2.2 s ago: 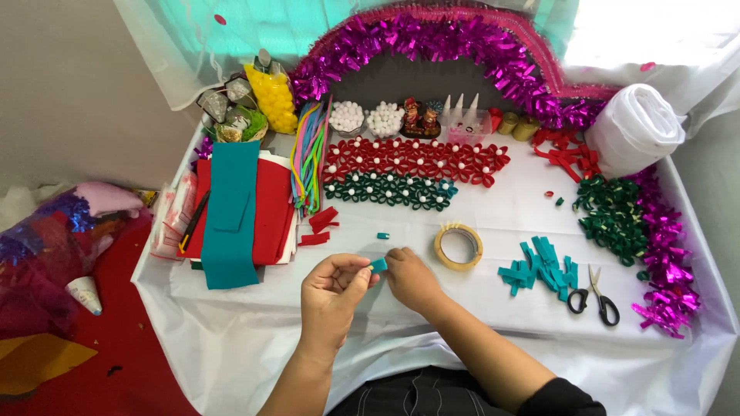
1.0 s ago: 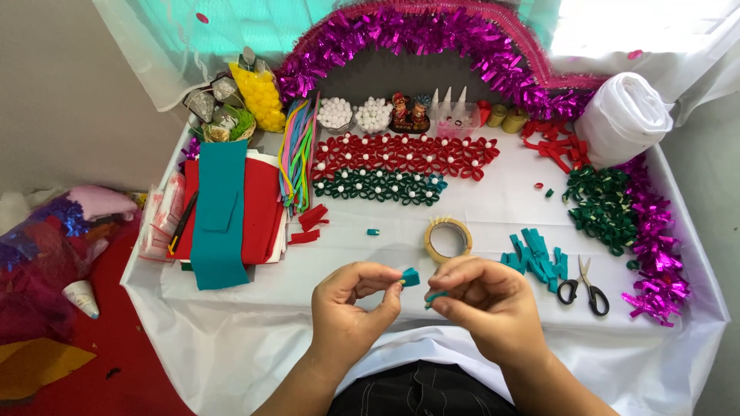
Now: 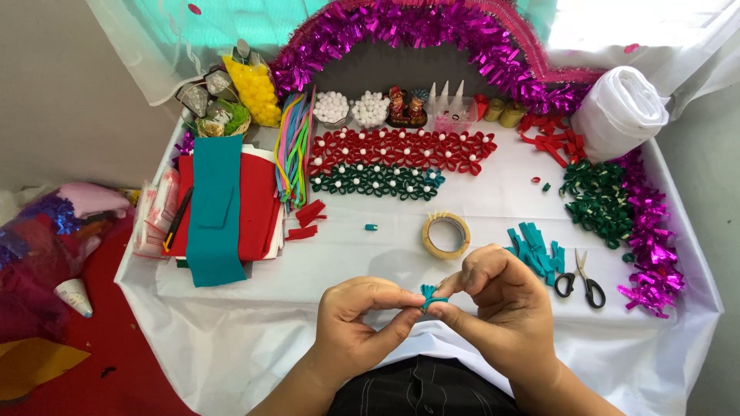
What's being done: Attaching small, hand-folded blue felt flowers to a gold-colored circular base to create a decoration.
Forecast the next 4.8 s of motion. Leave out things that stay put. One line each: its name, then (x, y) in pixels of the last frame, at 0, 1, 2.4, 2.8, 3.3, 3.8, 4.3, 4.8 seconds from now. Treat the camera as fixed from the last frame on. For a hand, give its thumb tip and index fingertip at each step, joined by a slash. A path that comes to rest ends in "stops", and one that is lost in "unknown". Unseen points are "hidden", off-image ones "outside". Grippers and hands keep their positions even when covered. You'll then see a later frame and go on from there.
teal felt flower bundle: (428, 294) (431, 325) (424, 304) (414, 294) (381, 258) stops
left hand: (420, 311)/(420, 301) (427, 343)/(420, 315) (419, 319)/(413, 284) (429, 319)/(425, 267) (390, 265)/(374, 255) (392, 270)/(377, 252) (386, 242)/(382, 234) (419, 278)/(411, 271)
right hand: (433, 312)/(475, 294) (430, 336)/(435, 307) (434, 316)/(443, 283) (427, 294)/(435, 257) (463, 234)/(468, 220) (445, 219)/(446, 218) (450, 225)/(443, 222) (427, 274)/(425, 274)

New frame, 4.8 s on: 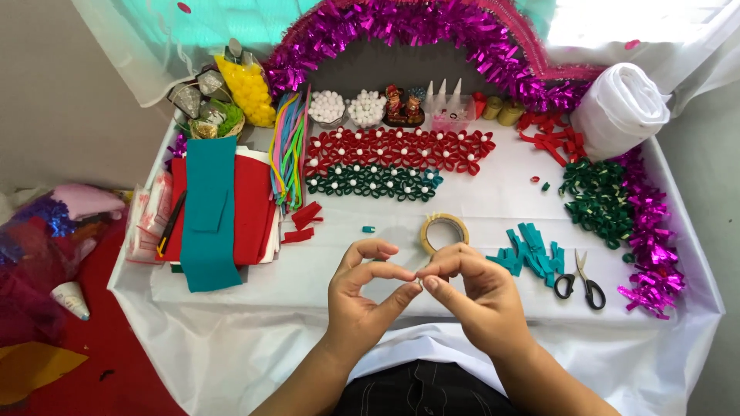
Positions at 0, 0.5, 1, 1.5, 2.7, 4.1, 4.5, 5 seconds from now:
teal felt flower bundle: (380, 262) (380, 262) (380, 262) (380, 262) (419, 281) (425, 295) (425, 296) (423, 303)
small strip of tape: (419, 281) (410, 281) (415, 301) (447, 277) (430, 303) (422, 310) (420, 312) (413, 313)
left hand: (417, 285)/(409, 277) (413, 285)/(404, 280) (416, 301)/(409, 298) (404, 279)/(387, 249) (407, 284)/(418, 271) (423, 314)/(419, 299) (423, 315)/(422, 302) (421, 321)/(419, 301)
right hand: (426, 280)/(423, 281) (426, 296)/(415, 280) (424, 304)/(419, 288) (451, 273)/(453, 281) (435, 300)/(437, 304) (431, 303)/(438, 312) (430, 306)/(437, 312) (421, 305)/(435, 288)

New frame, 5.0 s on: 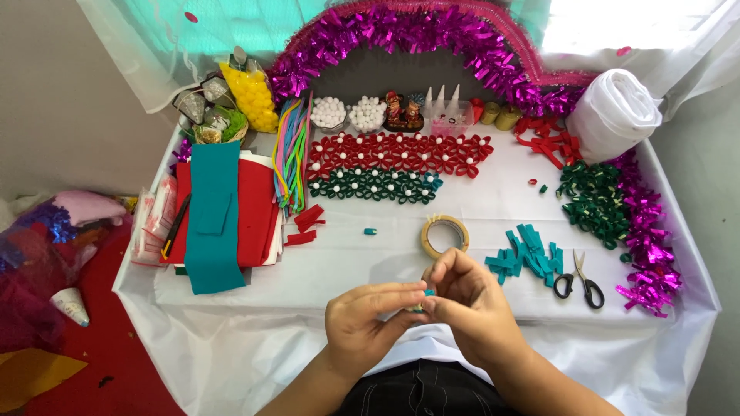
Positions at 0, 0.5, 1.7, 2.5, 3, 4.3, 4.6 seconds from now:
teal felt flower bundle: (425, 298) (392, 289) (399, 297) (401, 298) (408, 303) (349, 282) (326, 274)
small strip of tape: (416, 309) (385, 294) hidden hidden hidden hidden hidden
left hand: (424, 315)/(422, 295) (394, 302)/(384, 281) (405, 313)/(391, 303) (407, 315)/(394, 305) (407, 324)/(401, 314) (335, 288)/(340, 283) (312, 278)/(318, 272)
right hand: (423, 301)/(437, 285) (403, 293)/(407, 274) (416, 308)/(441, 298) (418, 311)/(440, 301) (415, 312)/(433, 295) (400, 238)/(405, 232) (381, 232)/(357, 221)

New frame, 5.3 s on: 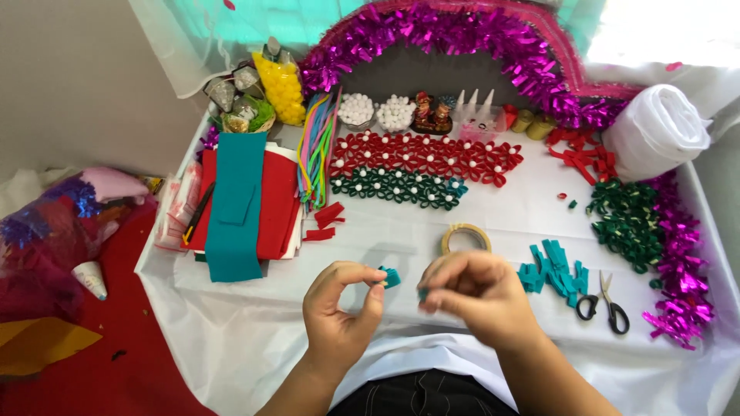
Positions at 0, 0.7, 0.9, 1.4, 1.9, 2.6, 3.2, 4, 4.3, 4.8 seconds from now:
teal felt flower bundle: (390, 277) (430, 303) (430, 305) (436, 309) (449, 322) (449, 334) (444, 324) (436, 298) (434, 301) (436, 311)
small teal felt loop: (423, 295) (440, 318) (443, 317) hidden hidden hidden hidden hidden hidden hidden
left hand: (376, 284)/(380, 279) (423, 320)/(426, 312) (424, 322)/(428, 317) (428, 330)/(430, 320) (432, 336)/(424, 306) (442, 345)/(436, 323) (429, 322)/(437, 291) (418, 305)/(431, 281) (428, 313)/(429, 285) (436, 324)/(416, 292)
right hand: (427, 301)/(434, 290) (436, 329)/(459, 305) (437, 327)/(458, 305) (435, 328)/(440, 292) (449, 341)/(476, 323) (453, 349)/(468, 329) (451, 337)/(455, 317) (449, 316)/(452, 306) (446, 329)/(450, 298) (448, 330)/(458, 316)

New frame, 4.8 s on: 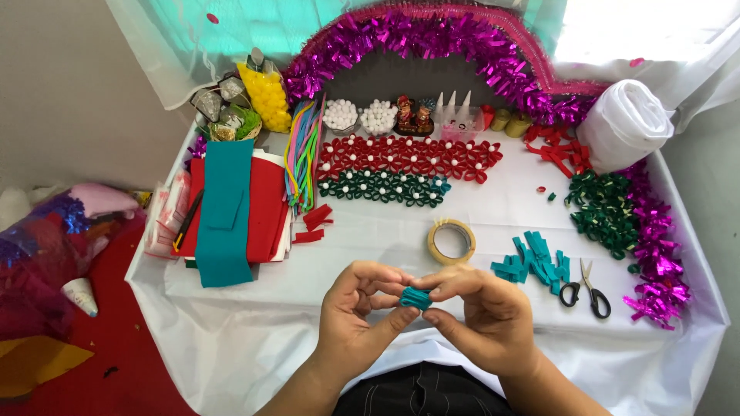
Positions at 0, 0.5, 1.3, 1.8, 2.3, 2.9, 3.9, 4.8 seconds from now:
teal felt flower bundle: (415, 298) (414, 305) (422, 306) (418, 305) (421, 306) (429, 311) stops
left hand: (416, 311)/(396, 281) (418, 316)/(406, 297) (413, 312)/(410, 304) (412, 310)/(406, 304) (415, 313)/(409, 306) (423, 320)/(418, 317) (419, 313)/(417, 298) (417, 309)/(424, 292)
right hand: (427, 315)/(435, 300) (424, 318)/(431, 304) (427, 324)/(444, 313) (419, 328)/(433, 315) (426, 322)/(439, 309) (429, 321)/(457, 306) (438, 327)/(474, 294) (443, 325)/(452, 285)

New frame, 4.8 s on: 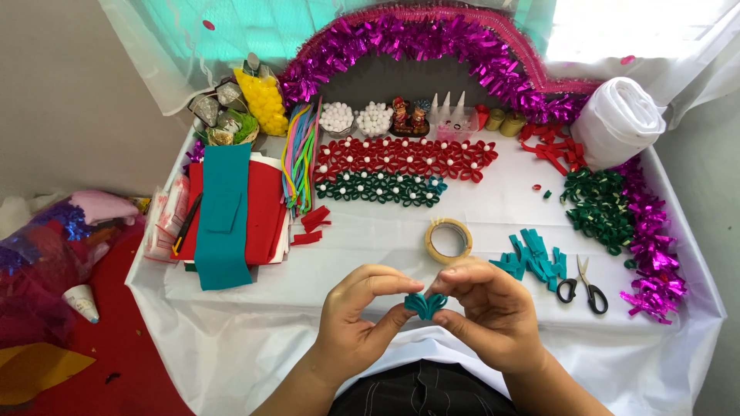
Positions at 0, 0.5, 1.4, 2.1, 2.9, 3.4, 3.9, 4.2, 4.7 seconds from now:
teal felt flower bundle: (424, 305) (424, 313) (422, 311) (425, 307) (435, 300) (427, 314) (408, 298) (398, 294) (388, 273)
left hand: (412, 303)/(418, 287) (419, 322)/(421, 300) (420, 313)/(421, 309) (429, 322)/(425, 301) (416, 302)/(428, 297) (430, 324)/(434, 301) (412, 309)/(411, 288) (403, 304)/(400, 282) (394, 282)/(387, 261)
right hand: (438, 318)/(446, 279) (441, 323)/(456, 313) (432, 320)/(445, 319) (437, 309)/(451, 305) (435, 305)/(448, 301) (434, 318)/(449, 309) (450, 216)/(449, 216) (439, 219)/(444, 222) (447, 212)/(445, 216)

